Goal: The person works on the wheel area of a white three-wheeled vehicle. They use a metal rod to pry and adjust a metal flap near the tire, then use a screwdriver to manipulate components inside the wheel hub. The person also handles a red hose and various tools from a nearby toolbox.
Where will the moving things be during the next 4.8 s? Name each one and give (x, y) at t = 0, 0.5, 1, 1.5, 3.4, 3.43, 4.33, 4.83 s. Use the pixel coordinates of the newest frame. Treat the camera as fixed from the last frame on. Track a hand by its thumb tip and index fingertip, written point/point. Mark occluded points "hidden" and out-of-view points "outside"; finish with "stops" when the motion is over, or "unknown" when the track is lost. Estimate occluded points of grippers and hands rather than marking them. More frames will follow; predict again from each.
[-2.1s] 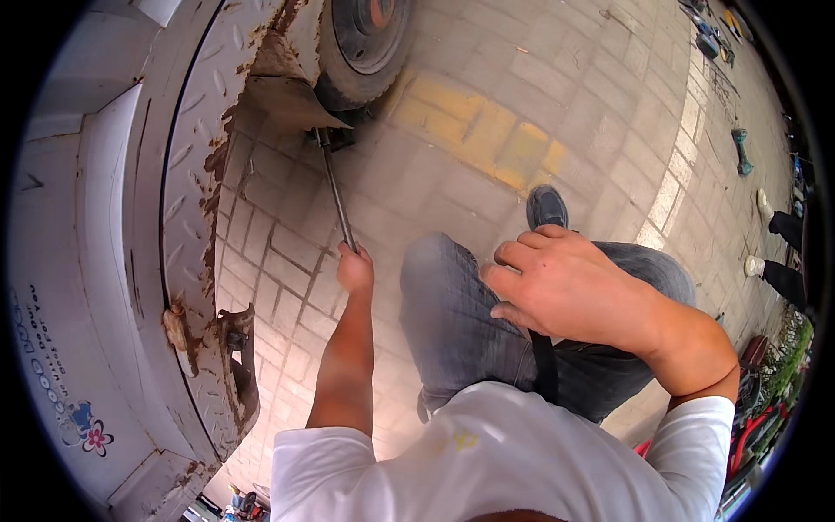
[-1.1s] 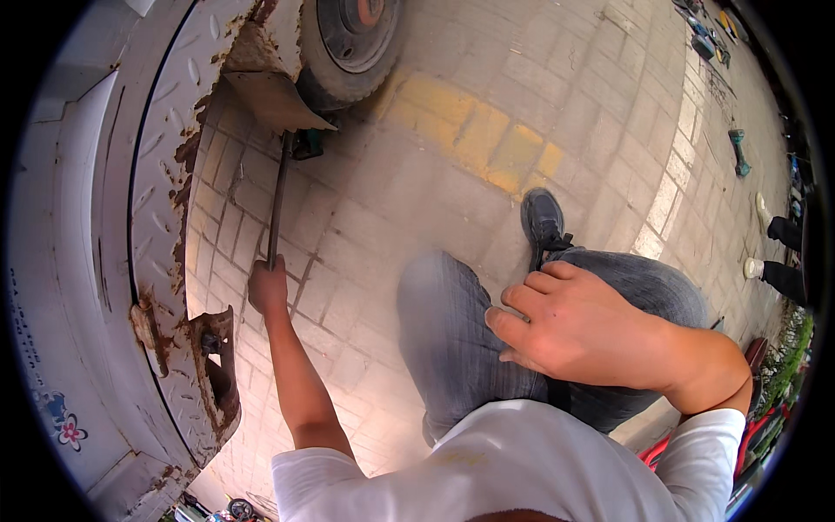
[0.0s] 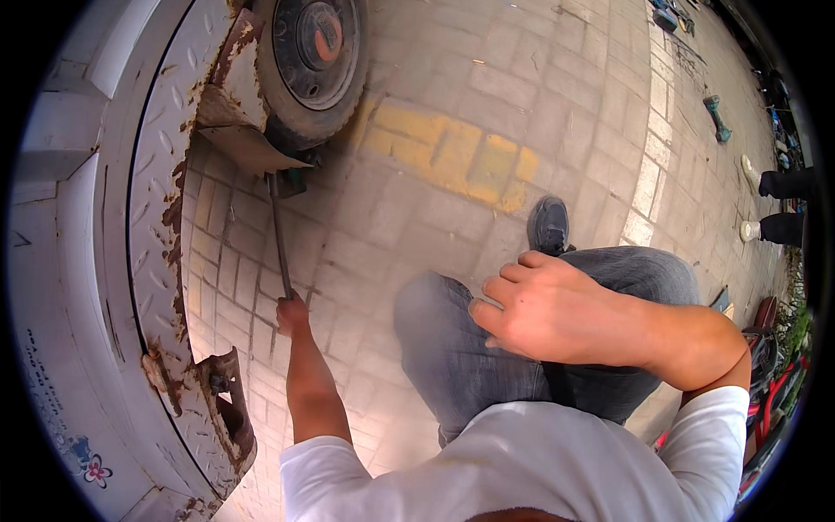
dark metal jack handle rod: (280, 241) (287, 205) hidden hidden hidden hidden hidden hidden
pair of steel tire levers: hidden hidden (709, 32) (709, 32) (689, 78) (690, 79) outside hidden
left hand: (295, 291)/(287, 303) (486, 194)/(468, 191) (405, 28)/(380, 61) outside outside/(699, 2) outside/(699, 2) outside unknown
right hand: (509, 342)/(510, 318) (517, 170)/(517, 161) (770, 237)/(765, 244) unknown

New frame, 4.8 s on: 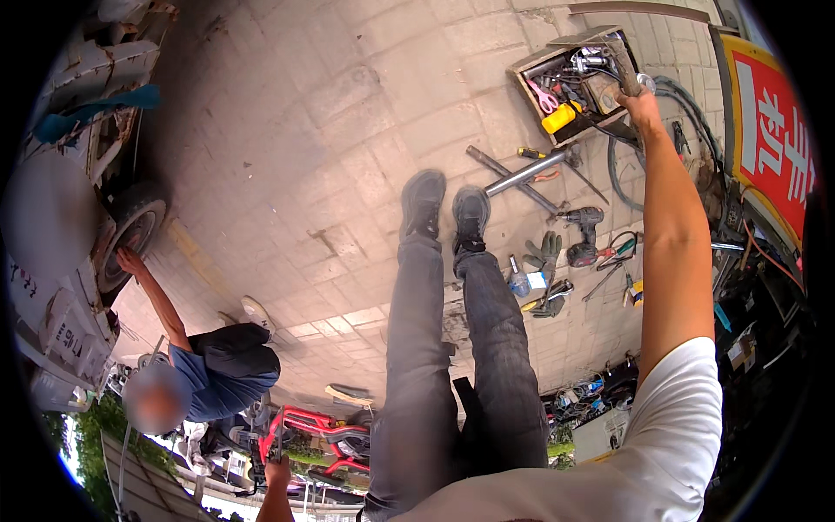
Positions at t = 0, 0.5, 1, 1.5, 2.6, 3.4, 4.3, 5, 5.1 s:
pair of steel tire levers: (430, 385) (406, 459) (388, 448) (358, 409) (228, 387) hidden (168, 324) (209, 246) (215, 247)
wooden toolbox with tools: (577, 89) (460, 144) (252, 183) (238, 193) stops
orange air hose with inflator nozzle: hidden hidden hidden hidden hidden (269, 287) (204, 287) (261, 237) (272, 228)
left hand: (287, 454)/(283, 464) (412, 471)/(417, 478) (397, 469)/(407, 474) (374, 428)/(387, 437) (247, 415)/(255, 413) unknown
right hand: (616, 98)/(624, 93) (447, 144)/(461, 141) (229, 217)/(241, 207) (338, 255)/(363, 240) unknown

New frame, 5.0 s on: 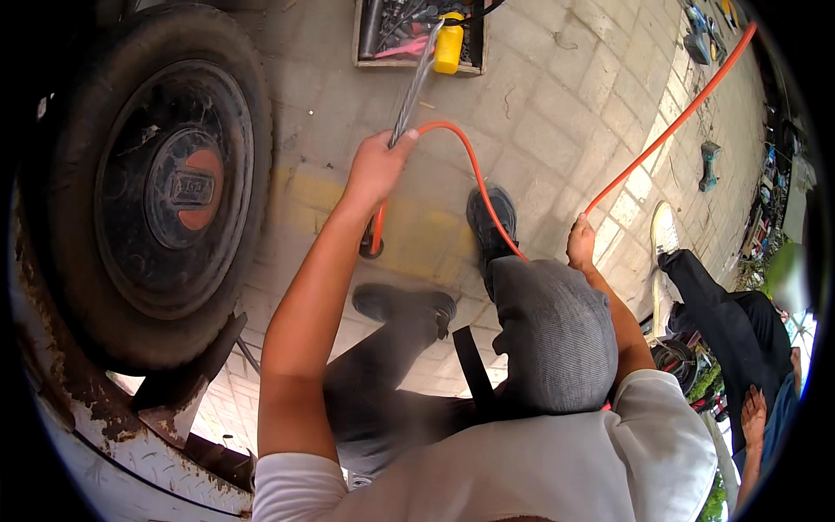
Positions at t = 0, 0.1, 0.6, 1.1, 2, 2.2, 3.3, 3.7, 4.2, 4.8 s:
pair of steel tire levers: (417, 82) (437, 68) (370, 155) (406, 192) (399, 209) stops
orange air hose with inflator nozzle: (457, 133) (460, 119) (504, 102) (503, 92) stops
left hand: (409, 134)/(402, 156) (425, 118)/(414, 134) (363, 198)/(358, 206) (387, 234)/(381, 209) (368, 223)/(360, 210) (370, 221)/(363, 209) (367, 214)/(363, 206) (350, 215)/(347, 204) (326, 265)/(323, 254) (267, 281)/(264, 271)
right hand: (581, 206)/(571, 221) (595, 192)/(581, 207) (727, 94)/(738, 106) (498, 109)/(512, 97) (544, 53)/(543, 57) (558, 42)/(564, 41) (600, 167)/(599, 160) (554, 49)/(558, 22) (378, 107)/(352, 83) (186, 94)/(200, 91)

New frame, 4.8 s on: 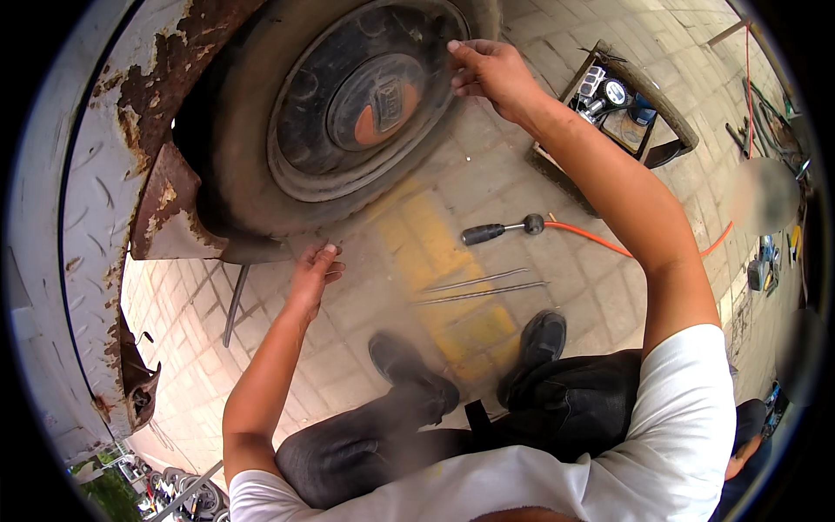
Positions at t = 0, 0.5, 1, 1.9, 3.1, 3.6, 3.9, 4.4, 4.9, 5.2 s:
left hand: (335, 245)/(333, 239) (348, 247)/(348, 235) (339, 229)/(345, 220) (367, 243)/(369, 224) unknown
right hand: (452, 48)/(451, 58) (433, 30)/(434, 35) (454, 27)/(441, 30) (456, 27)/(454, 30) unknown

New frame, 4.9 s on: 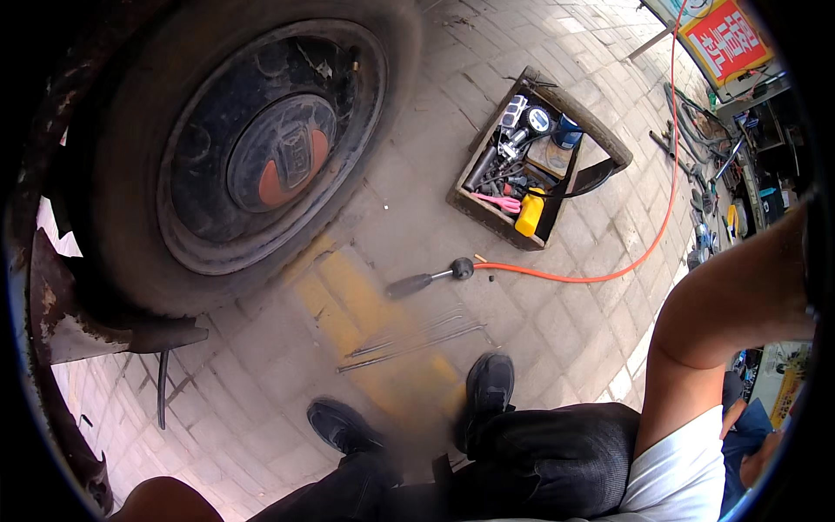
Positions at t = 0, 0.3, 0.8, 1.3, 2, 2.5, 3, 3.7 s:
wheel with black tire and orange-marked hub: (284, 154) (284, 154) (284, 156) (289, 162) (303, 149) (310, 147) (314, 152) (314, 152)
small valve screwdriver: hidden hidden hidden (519, 83) (277, 162) (224, 187) (223, 184) hidden
right hand: outside (530, 80)/(536, 69) (521, 82)/(522, 76) (525, 84)/(524, 81) (277, 177)/(284, 169) (231, 197)/(239, 186) (236, 185)/(238, 178) (279, 145)/(278, 142)

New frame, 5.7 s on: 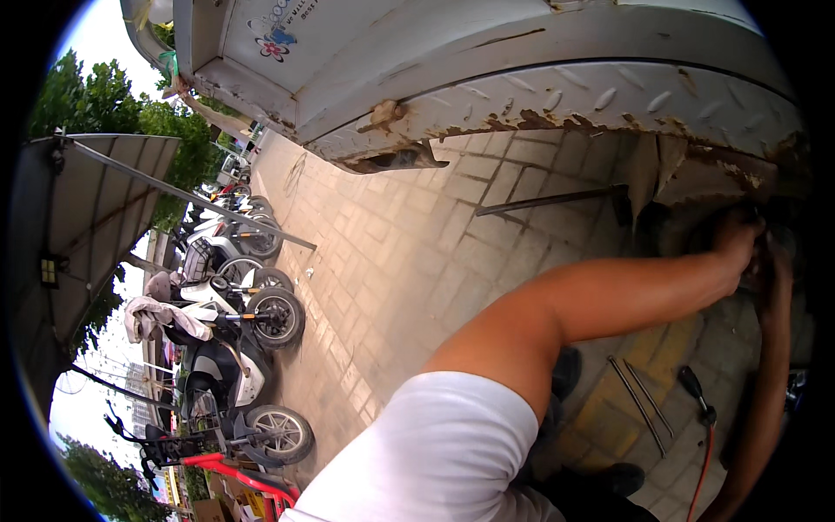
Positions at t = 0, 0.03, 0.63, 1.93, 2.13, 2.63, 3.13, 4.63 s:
left hand: (759, 222)/(761, 229) (759, 223)/(761, 230) (755, 221)/(755, 227) (755, 219)/(756, 225) (756, 222)/(758, 231) (762, 218)/(763, 227) (754, 225)/(755, 234) (654, 392)/(653, 387)
right hand: (768, 244)/(760, 236) (766, 243)/(759, 235) (763, 238)/(758, 224) (765, 242)/(758, 232) (764, 239)/(754, 227) (773, 248)/(765, 232) (764, 236)/(756, 237) (712, 440)/(718, 434)

